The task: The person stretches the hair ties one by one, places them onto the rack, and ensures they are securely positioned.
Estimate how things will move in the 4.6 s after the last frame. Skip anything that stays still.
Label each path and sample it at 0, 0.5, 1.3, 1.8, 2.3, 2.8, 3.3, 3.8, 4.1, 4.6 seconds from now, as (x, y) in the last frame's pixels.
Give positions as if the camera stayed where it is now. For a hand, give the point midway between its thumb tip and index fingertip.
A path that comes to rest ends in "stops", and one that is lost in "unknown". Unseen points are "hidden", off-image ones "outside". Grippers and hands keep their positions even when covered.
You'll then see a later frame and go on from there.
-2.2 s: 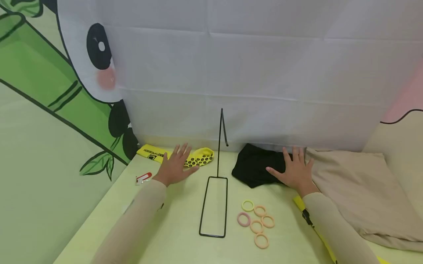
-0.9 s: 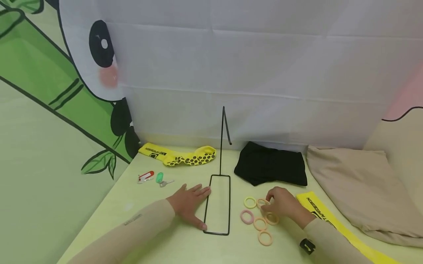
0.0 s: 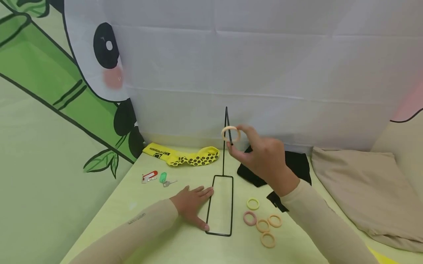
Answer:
orange hair tie: (231, 134) (229, 124) stops
yellow hair tie: (252, 204) (252, 204) (253, 203) (255, 190) (248, 171) (233, 142) (229, 128) stops
right hand: (228, 137) (240, 155) (248, 204) (248, 192) (242, 173) (228, 143) (232, 139) (240, 169) (242, 189) (243, 216)

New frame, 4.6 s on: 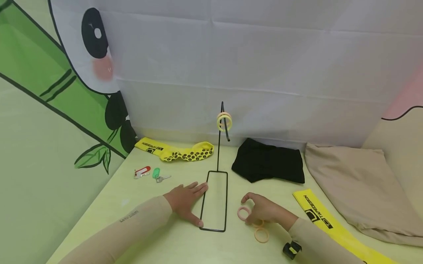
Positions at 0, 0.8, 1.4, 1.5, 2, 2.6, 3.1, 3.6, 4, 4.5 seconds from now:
pink hair tie: (244, 213) (242, 202) (236, 170) (236, 164) (229, 134) (225, 129) stops
orange hair tie: (268, 216) (268, 216) (268, 216) (268, 216) (268, 216) (268, 216) (268, 216) (268, 216) (267, 211) (262, 200)
right hand: (238, 212) (236, 203) (230, 172) (230, 165) (226, 137) (244, 160) (257, 192) (262, 214) (261, 212) (254, 201)

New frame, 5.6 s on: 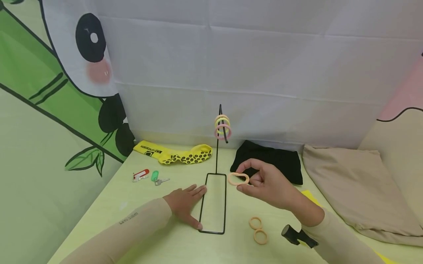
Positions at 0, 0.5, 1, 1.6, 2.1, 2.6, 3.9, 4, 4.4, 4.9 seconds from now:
orange hair tie: (238, 179) (230, 146) (224, 134) stops
orange hair tie: (255, 223) (255, 223) (255, 223) (255, 223) (255, 223) (255, 223) (253, 216) (253, 215) (251, 208) (246, 201)
right hand: (232, 182) (225, 150) (229, 147) (237, 173) (243, 203) (252, 221) (249, 216) (249, 215) (245, 209) (241, 202)

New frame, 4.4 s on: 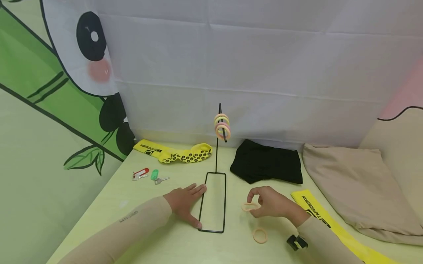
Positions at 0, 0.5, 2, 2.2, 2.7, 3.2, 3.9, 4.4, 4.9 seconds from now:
orange hair tie: (251, 207) (244, 199) (224, 135) stops
right hand: (245, 208) (240, 200) (234, 161) (237, 168) (245, 185) (248, 202) (254, 234) (256, 237) (253, 234)

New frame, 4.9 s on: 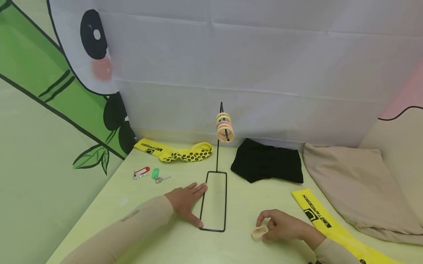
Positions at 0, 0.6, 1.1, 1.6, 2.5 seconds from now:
orange hair tie: (259, 232) (256, 220) (249, 210) (244, 202) (233, 172)
right hand: (254, 232) (248, 220) (244, 211) (239, 204) (229, 175)

